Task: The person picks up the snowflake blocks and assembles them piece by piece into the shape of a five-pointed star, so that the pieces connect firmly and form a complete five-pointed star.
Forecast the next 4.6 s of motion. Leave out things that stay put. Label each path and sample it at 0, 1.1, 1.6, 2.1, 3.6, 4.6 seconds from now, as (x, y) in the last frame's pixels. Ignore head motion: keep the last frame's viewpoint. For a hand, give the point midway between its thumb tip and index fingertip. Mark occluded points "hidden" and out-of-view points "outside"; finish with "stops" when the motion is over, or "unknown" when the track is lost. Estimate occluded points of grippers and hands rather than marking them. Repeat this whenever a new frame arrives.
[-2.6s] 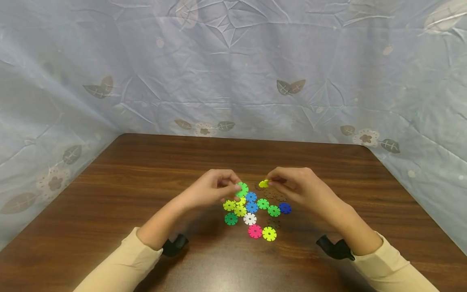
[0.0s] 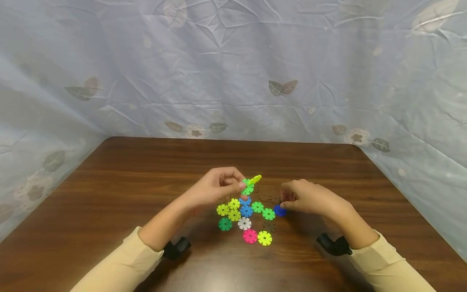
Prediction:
dark blue snowflake block: (280, 211) (278, 210) (277, 209) (274, 188) (259, 180) (258, 177)
right hand: (280, 205) (277, 205) (274, 208) (274, 189) (263, 185) (263, 181)

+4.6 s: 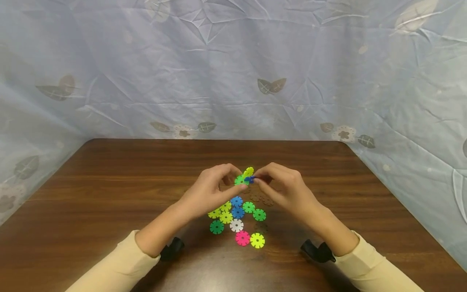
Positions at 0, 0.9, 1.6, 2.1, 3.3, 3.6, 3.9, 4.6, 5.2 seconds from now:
light green snowflake block: (241, 180) (201, 176) (203, 182) hidden (201, 181) stops
yellow snowflake block: (248, 172) (205, 172) stops
dark blue snowflake block: (250, 179) (207, 178) (208, 179) hidden hidden hidden hidden hidden hidden
yellow snowflake block: (225, 207) (225, 207) (225, 207) (225, 207) (232, 194) (240, 180) (246, 174) (251, 174) (250, 172)
brown snowflake block: (270, 199) (270, 199) (270, 199) (270, 199) (271, 199) (270, 183) (261, 171) stops
left hand: (243, 183) (201, 181) (203, 177) (231, 199) (232, 192) (239, 181) (244, 176) stops
right hand: (254, 182) (267, 190) (268, 198) (268, 200) (270, 201) (268, 182) (265, 172) stops

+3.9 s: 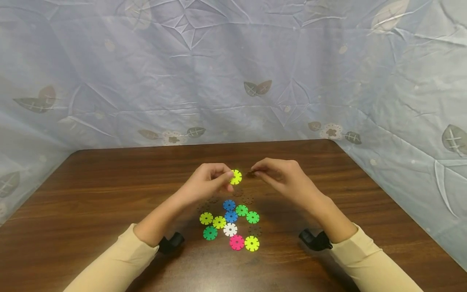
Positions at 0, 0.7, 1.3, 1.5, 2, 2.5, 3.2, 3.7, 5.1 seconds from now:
brown snowflake block: (250, 173) (248, 173) (246, 172) (246, 173) (245, 176) (244, 177) (239, 165) stops
light green snowflake block: (252, 217) (252, 217) (252, 217) (252, 217) (252, 217) (252, 217) (252, 217) (252, 217) (250, 172)
right hand: (253, 174) (250, 178) (251, 176) (251, 176) (249, 179) (248, 180) (253, 184) (253, 215) (252, 173)

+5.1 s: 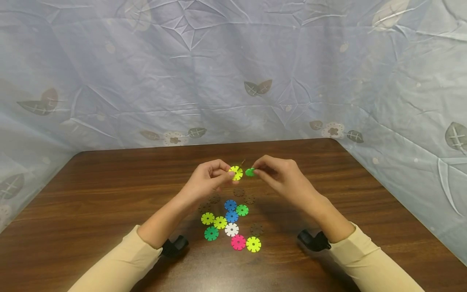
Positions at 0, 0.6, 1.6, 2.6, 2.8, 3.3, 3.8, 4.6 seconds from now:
yellow snowflake block: (236, 173) (237, 175) (237, 175) (233, 174) (207, 166) (175, 180) (172, 185) hidden
brown snowflake block: (242, 165) (244, 166) (242, 166) (239, 165) (212, 158) (177, 173) (173, 176) hidden
light green snowflake block: (250, 172) (246, 173) (244, 173) (241, 173) (216, 165) (179, 177) (176, 181) hidden
left hand: (233, 174) (234, 175) (235, 176) (234, 176) (210, 168) (173, 184) (170, 188) (181, 178)

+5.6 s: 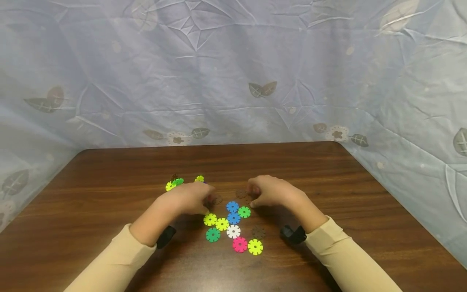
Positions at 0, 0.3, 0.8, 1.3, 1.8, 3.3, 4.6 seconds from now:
brown snowflake block: (208, 208) (207, 208) (210, 201) (217, 188) (229, 177) (232, 175) (227, 173)
brown snowflake block: (251, 201) (250, 201) (250, 200) (249, 187) (239, 173) (236, 171) (233, 165)
left hand: (207, 208) (208, 207) (211, 203) (217, 187) (227, 180) (230, 178) (227, 175)
right hand: (249, 200) (249, 200) (250, 200) (248, 187) (242, 174) (238, 173) (242, 215)

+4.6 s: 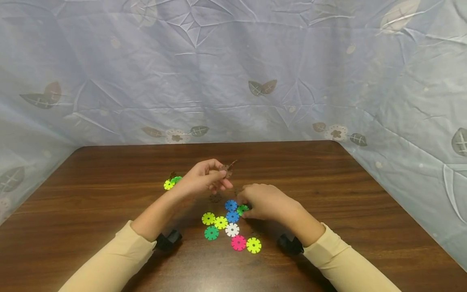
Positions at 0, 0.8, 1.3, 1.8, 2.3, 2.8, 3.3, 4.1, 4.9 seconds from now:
brown snowflake block: (226, 171) (226, 171) (227, 171) (227, 172) (228, 170) (228, 167) (225, 166) (199, 175) (166, 196)
brown snowflake block: (233, 164) (233, 164) (232, 164) (234, 164) (234, 163) (234, 160) (233, 159) (205, 169) (168, 189)
light green snowflake block: (243, 210) (250, 202) (240, 173) (237, 170) (235, 170) (234, 166) (233, 165) (207, 176) (174, 194)
left hand: (226, 174) (225, 173) (224, 173) (226, 173) (227, 172) (226, 169) (223, 168) (201, 180) (166, 199)
right hand: (241, 214) (248, 201) (241, 174) (239, 172) (239, 172) (236, 170) (236, 170) (236, 166) (239, 165)

